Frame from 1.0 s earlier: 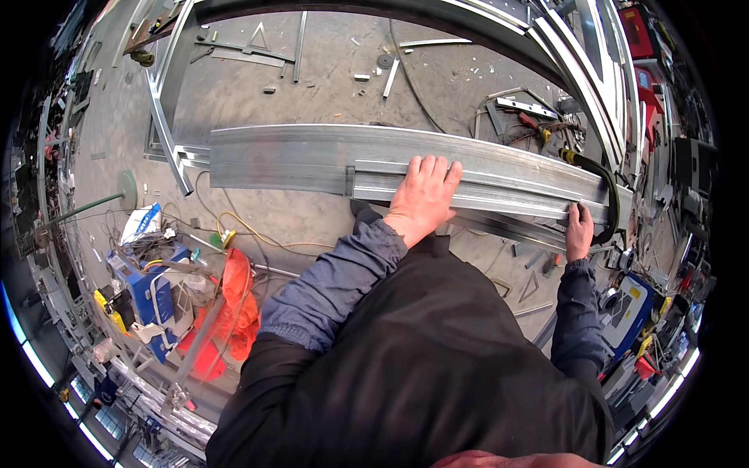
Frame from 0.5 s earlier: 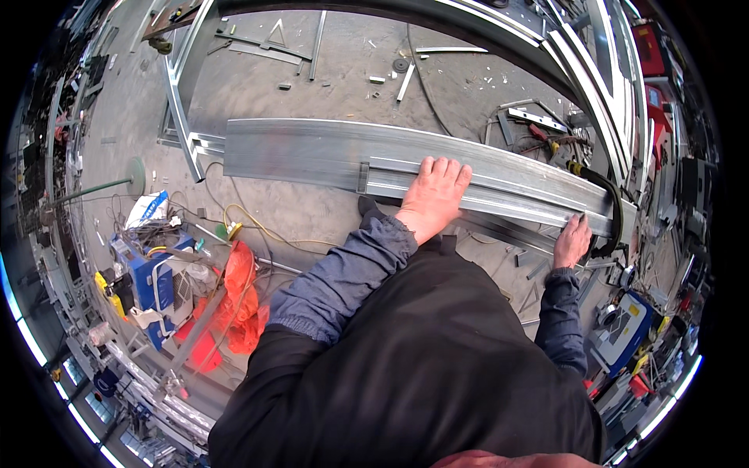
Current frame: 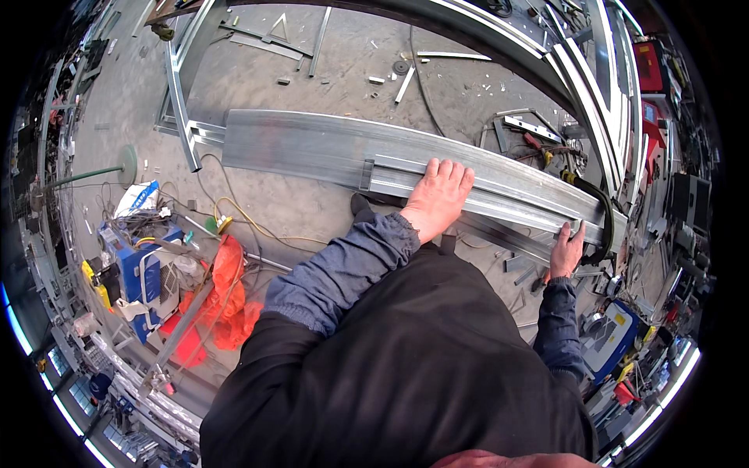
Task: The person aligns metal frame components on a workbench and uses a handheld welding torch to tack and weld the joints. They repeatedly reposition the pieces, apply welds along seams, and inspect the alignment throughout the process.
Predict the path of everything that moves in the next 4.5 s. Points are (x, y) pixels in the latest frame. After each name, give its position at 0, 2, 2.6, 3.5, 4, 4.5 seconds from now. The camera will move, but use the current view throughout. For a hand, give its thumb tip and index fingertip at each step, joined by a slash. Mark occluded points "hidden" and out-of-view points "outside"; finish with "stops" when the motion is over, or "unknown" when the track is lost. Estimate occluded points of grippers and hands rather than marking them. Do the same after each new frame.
left hand: (455, 208)/(467, 168) (460, 209)/(469, 164) (337, 200)/(335, 176) (355, 205)/(356, 177) stops
right hand: (567, 224)/(580, 221) (516, 226)/(528, 177) (499, 223)/(506, 174) (500, 219)/(509, 173) (503, 206)/(508, 174) (505, 193)/(507, 180)

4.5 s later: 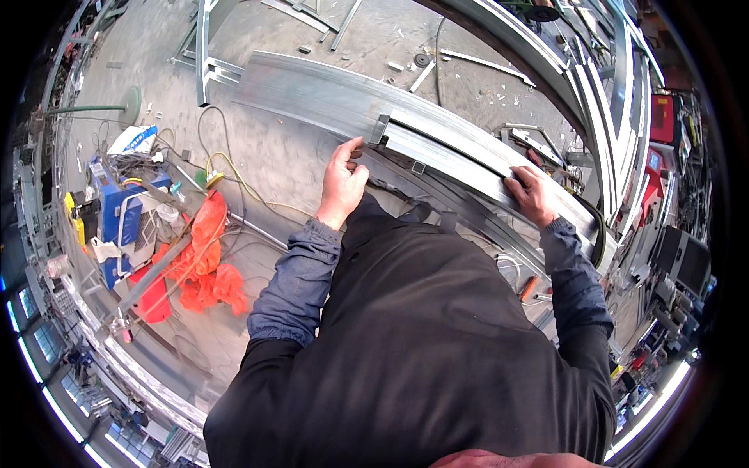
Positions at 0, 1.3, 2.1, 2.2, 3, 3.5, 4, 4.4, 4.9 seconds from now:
pair of galvanized steel tubes: (486, 171) (496, 173) (373, 75) (356, 78) (353, 80) stops
left hand: (361, 167)/(362, 139) (431, 170)/(462, 134) (290, 85)/(307, 48) (271, 94)/(285, 58) (294, 117)/(302, 73) (375, 139)/(346, 145) (366, 137)/(342, 141) stops
right hand: (509, 182)/(511, 171) (517, 212)/(516, 162) (395, 92)/(370, 51) (368, 93)/(343, 54) (428, 100)/(439, 70) (476, 205)/(492, 170) (470, 201)/(486, 167) stops

